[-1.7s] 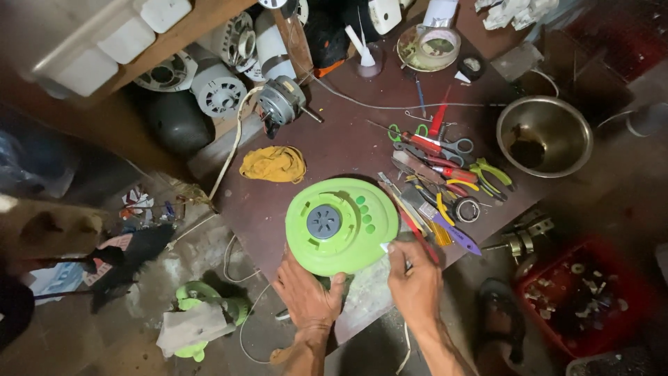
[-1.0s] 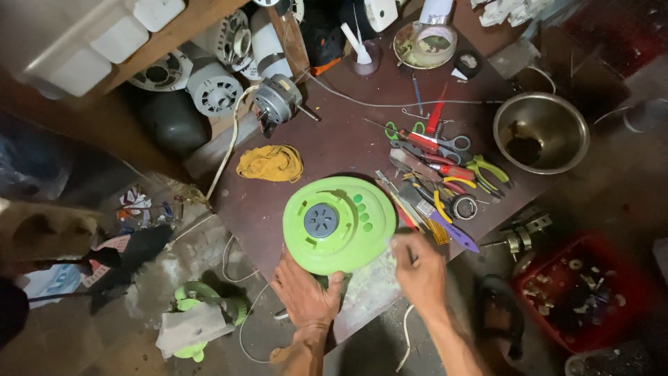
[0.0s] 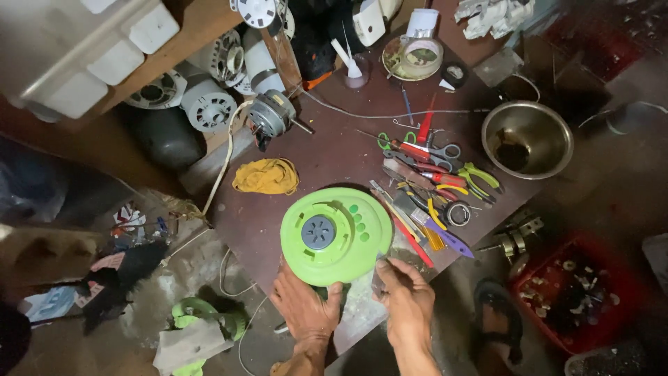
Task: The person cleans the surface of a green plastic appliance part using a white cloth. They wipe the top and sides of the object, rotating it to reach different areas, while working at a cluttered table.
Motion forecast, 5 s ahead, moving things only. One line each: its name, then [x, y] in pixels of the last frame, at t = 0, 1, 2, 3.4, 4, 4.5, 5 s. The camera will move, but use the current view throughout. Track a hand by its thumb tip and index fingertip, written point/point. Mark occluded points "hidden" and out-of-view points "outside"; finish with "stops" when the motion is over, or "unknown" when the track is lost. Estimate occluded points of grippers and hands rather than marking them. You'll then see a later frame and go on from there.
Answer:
small silvery-white scraper blade: [381, 260] [375, 256] [379, 250] [399, 228] [392, 225] [391, 228] [388, 246]
right hand: [381, 263]/[386, 259] [378, 277]/[370, 270] [379, 267]/[371, 268] [410, 241]/[404, 223] [400, 231]/[392, 223] [405, 233]/[391, 226] [406, 266]/[389, 242]

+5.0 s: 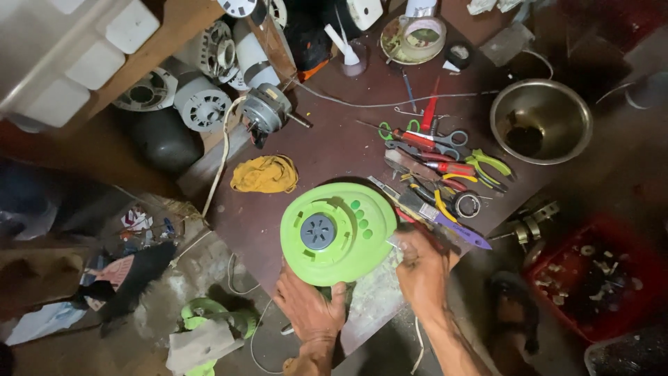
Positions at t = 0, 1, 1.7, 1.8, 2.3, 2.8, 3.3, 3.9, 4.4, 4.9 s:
small silvery-white scraper blade: [394, 242] [387, 255] [387, 247] [384, 249] [400, 229] [394, 247] [396, 244] [396, 243] [385, 256] [397, 252]
right hand: [414, 262]/[395, 238] [399, 264]/[390, 250] [395, 261]/[385, 252] [390, 264]/[383, 255] [410, 243]/[408, 229] [400, 256]/[398, 244] [402, 253]/[399, 244] [401, 253]/[400, 246] [393, 269]/[387, 263] [403, 264]/[402, 255]

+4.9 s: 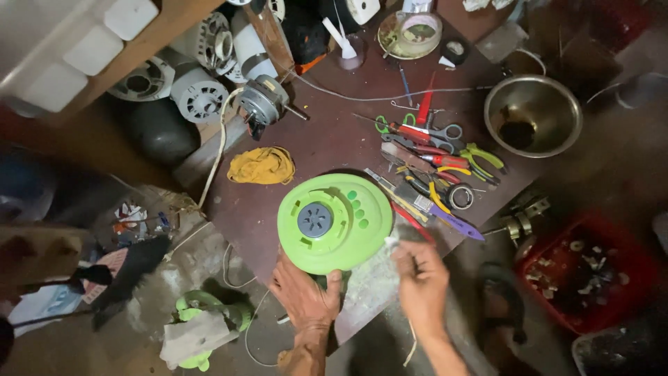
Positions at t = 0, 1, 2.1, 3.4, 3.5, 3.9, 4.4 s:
green plastic blender base: [334, 223] [361, 235] [358, 230] stops
small silvery-white scraper blade: [391, 243] [404, 221] [395, 228] [404, 207] [402, 209] [403, 216] [374, 245]
left hand: [334, 274]/[287, 244] [360, 228]/[302, 202] [356, 216]/[302, 209] [351, 215]/[300, 216] [351, 214]/[301, 215] [349, 216]/[299, 213] [342, 213]/[300, 214]
right hand: [398, 255]/[396, 246] [408, 229]/[404, 220] [400, 242]/[396, 230] [410, 220]/[405, 206] [409, 225]/[403, 209] [407, 231]/[404, 216] [386, 258]/[379, 244]

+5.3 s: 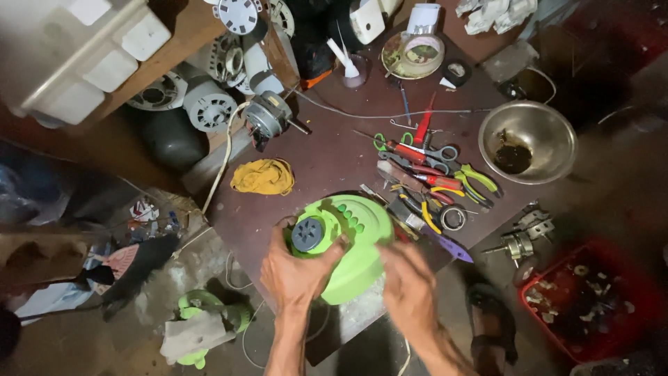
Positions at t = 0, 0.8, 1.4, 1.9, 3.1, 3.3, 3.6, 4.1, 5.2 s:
green plastic blender base: [343, 245] [335, 248] [331, 246] stops
small silvery-white scraper blade: [379, 247] [378, 241] [375, 233] [371, 242] [346, 272] [347, 268] [350, 271] [358, 255] [356, 261]
left hand: [340, 237]/[298, 226] [332, 237]/[287, 231] [323, 236]/[285, 237] [321, 234]/[262, 238] [325, 225]/[278, 237] [325, 224]/[268, 237] [321, 221]/[269, 235] [317, 226]/[256, 237] [326, 233]/[285, 235]
right hand: [389, 263]/[379, 243] [381, 251]/[380, 238] [380, 243]/[379, 232] [376, 254]/[373, 244] [349, 292]/[347, 276] [346, 279]/[348, 274] [353, 291]/[352, 271] [360, 273]/[356, 264] [362, 281]/[358, 264]

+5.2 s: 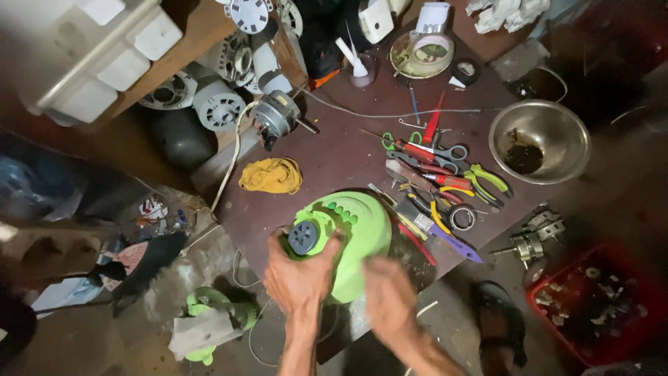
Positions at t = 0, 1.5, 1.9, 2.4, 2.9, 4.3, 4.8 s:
green plastic blender base: [342, 241] [320, 233] [321, 236] [319, 230] [318, 232] [318, 231] [325, 232]
small silvery-white scraper blade: [364, 261] [373, 261] [378, 260] [381, 248] [365, 229] [365, 267] [366, 215]
left hand: [334, 233]/[293, 234] [335, 230]/[281, 234] [343, 273]/[299, 204] [355, 237]/[293, 213] [266, 240]/[292, 222] [260, 253]/[271, 229] [275, 270]/[259, 275]
right hand: [370, 281]/[366, 264] [378, 273]/[373, 262] [381, 269]/[378, 263] [384, 257]/[381, 249] [372, 229]/[363, 231] [375, 273]/[363, 269] [370, 218]/[366, 210]

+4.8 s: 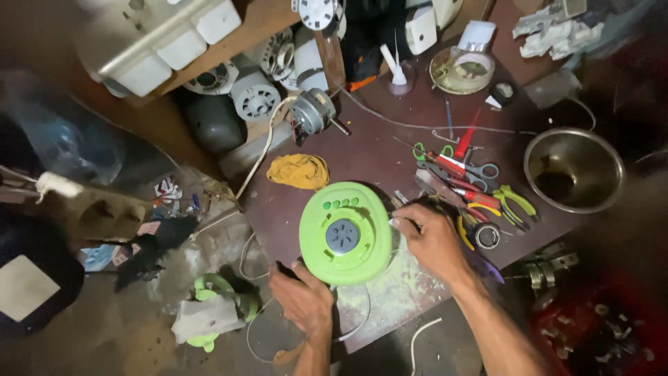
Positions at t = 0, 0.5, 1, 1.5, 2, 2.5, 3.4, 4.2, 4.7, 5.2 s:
small silvery-white scraper blade: [392, 221] [390, 222] [389, 226] [390, 233] [390, 236] [390, 216] [389, 229] [394, 238] [394, 247] [388, 265]
right hand: [396, 225]/[392, 216] [394, 226]/[388, 219] [396, 228]/[390, 228] [399, 236]/[396, 239] [397, 241]/[394, 241] [400, 226]/[391, 217] [409, 239]/[389, 227] [411, 251]/[394, 235] [402, 251]/[392, 242] [401, 274]/[389, 263]

